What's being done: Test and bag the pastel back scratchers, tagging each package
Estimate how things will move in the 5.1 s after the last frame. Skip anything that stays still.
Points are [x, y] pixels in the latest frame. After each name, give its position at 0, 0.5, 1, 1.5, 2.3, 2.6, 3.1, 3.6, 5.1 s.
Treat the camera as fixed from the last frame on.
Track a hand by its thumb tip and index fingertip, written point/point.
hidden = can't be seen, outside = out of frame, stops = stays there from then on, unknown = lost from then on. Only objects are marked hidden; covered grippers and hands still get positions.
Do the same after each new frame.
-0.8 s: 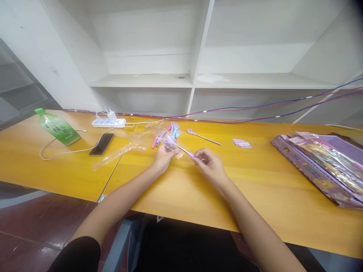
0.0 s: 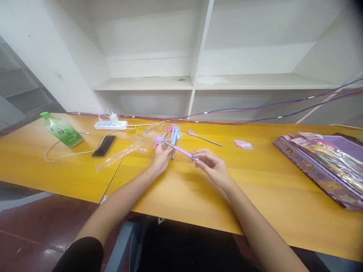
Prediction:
purple back scratcher: [177, 149] [179, 147] [176, 146] [175, 146] [178, 149] [175, 147] [182, 149] [187, 148] [181, 148]
clear plastic bag: [164, 143] [174, 141] [170, 139] [171, 142] [175, 144] [173, 144] [180, 146] [185, 145] [178, 144]
left hand: [176, 145]/[171, 141] [196, 168]/[192, 158] [187, 156]/[190, 157] [189, 156]/[188, 149] [192, 161]/[191, 160] [191, 159]/[192, 161] [191, 162]/[193, 171] [196, 174]/[196, 181] [193, 166]/[193, 166]
right hand: [197, 161]/[193, 159] [191, 167]/[192, 167] [189, 169]/[189, 164] [193, 165]/[190, 166] [190, 167]/[190, 168] [189, 165]/[191, 166] [191, 170]/[192, 170] stops

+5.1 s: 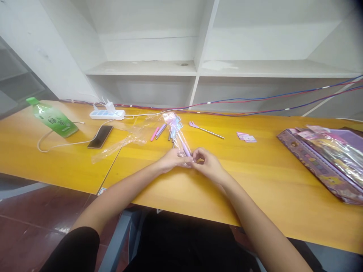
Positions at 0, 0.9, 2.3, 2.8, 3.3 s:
purple back scratcher: [181, 140] [183, 139] [187, 141] [193, 147] [182, 164]
clear plastic bag: [178, 136] [180, 135] [184, 136] [193, 140] [181, 162]
left hand: [194, 159]/[193, 158] [193, 161]/[194, 160] [190, 163]/[192, 157] [191, 169]/[196, 163] [178, 134]/[177, 132]
right hand: [188, 162]/[194, 160] [188, 161]/[192, 160] [190, 167]/[191, 165] [190, 175]/[192, 175] [190, 194]/[190, 193]

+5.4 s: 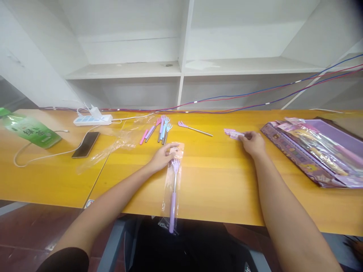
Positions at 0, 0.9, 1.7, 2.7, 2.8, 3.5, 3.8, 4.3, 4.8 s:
purple back scratcher: [174, 195] [176, 196] [176, 195] [176, 198] [176, 197] [177, 197] [181, 192] [196, 172] [361, 130]
clear plastic bag: [172, 189] [175, 193] [174, 192] [175, 194] [175, 194] [175, 194] [180, 188] [193, 170] [353, 126]
pink label tag: hidden [184, 145] [180, 153] [181, 156] [181, 157] [180, 154] [178, 150] [180, 147] [328, 108]
left hand: [179, 154]/[180, 146] [170, 142]/[182, 146] [170, 143]/[182, 144] [181, 156]/[182, 143] [182, 156]/[183, 149] [183, 156]/[172, 151] [178, 150]/[168, 148] [176, 148]/[169, 145] [178, 148]/[175, 145]

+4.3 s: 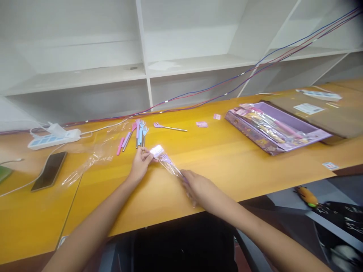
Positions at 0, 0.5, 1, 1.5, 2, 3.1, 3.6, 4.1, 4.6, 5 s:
purple back scratcher: [177, 173] [285, 109] hidden hidden hidden hidden hidden hidden hidden hidden
clear plastic bag: [174, 171] [280, 107] hidden hidden hidden hidden hidden hidden hidden hidden
pink label tag: [158, 152] [263, 96] hidden hidden hidden hidden hidden hidden hidden hidden
blue handle grip: [140, 137] [140, 137] [140, 137] [140, 137] [139, 138] [144, 149] [151, 154] [152, 153] [152, 155] [153, 156]
blue-claw telescopic scratcher shaft: [144, 138] [144, 138] [144, 138] [144, 138] [144, 138] [145, 158] [156, 161] [179, 150] stops
left hand: [154, 153]/[147, 152] [156, 154]/[153, 151] [151, 155]/[152, 155] [147, 154]/[146, 148] [140, 148]/[144, 144] [142, 154]/[145, 149] [144, 157]/[144, 155] [144, 156]/[147, 156] [145, 158]/[149, 159] [151, 159]/[154, 156]
right hand: [184, 182]/[180, 178] [293, 115]/[294, 115] [218, 118]/[216, 116] [198, 130]/[200, 128] [198, 127]/[197, 124] [148, 157]/[145, 156] [159, 159]/[160, 158] [177, 152]/[176, 151] [174, 153]/[173, 152] [174, 153]/[173, 152]

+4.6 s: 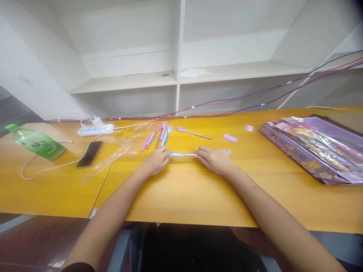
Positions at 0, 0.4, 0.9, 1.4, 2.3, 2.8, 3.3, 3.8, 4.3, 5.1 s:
blue handle grip: [174, 155] [174, 156] [180, 161] [175, 155] [177, 160] [152, 157] hidden hidden hidden [154, 151]
blue-claw telescopic scratcher shaft: [201, 154] [201, 155] [200, 160] [195, 154] [190, 159] [182, 160] [194, 156] [198, 169] [220, 109] [183, 154]
left hand: [168, 156]/[171, 158] [173, 158]/[176, 156] [179, 163]/[181, 161] [175, 157]/[176, 156] [177, 162]/[178, 161] [177, 160]/[173, 161] [128, 152]/[124, 154] [131, 164]/[128, 165] [124, 122]/[122, 124] [173, 153]/[173, 155]
right hand: [196, 156]/[195, 155] [197, 157]/[195, 156] [189, 163]/[187, 162] [195, 156]/[196, 156] [193, 160]/[191, 162] [185, 159]/[189, 161] unknown

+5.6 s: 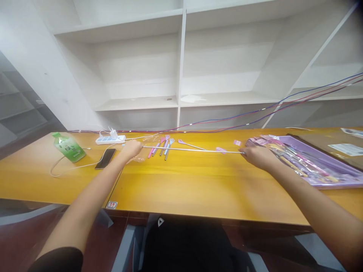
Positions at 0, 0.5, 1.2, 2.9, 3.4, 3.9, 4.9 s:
blue handle grip: [143, 153] [128, 150] [146, 140] [126, 149] [134, 152] [163, 163] [190, 165]
blue-claw telescopic scratcher shaft: [192, 150] [190, 158] [196, 141] [194, 155] [193, 154] [184, 160] [198, 151]
left hand: [141, 147]/[140, 150] [142, 156]/[142, 157] [162, 143]/[162, 145] [143, 153]/[141, 155] [164, 156]/[162, 151] [180, 163]/[180, 162] [173, 159]/[174, 160]
right hand: [240, 152]/[241, 155] [238, 165]/[240, 169] [222, 144]/[221, 146] unknown

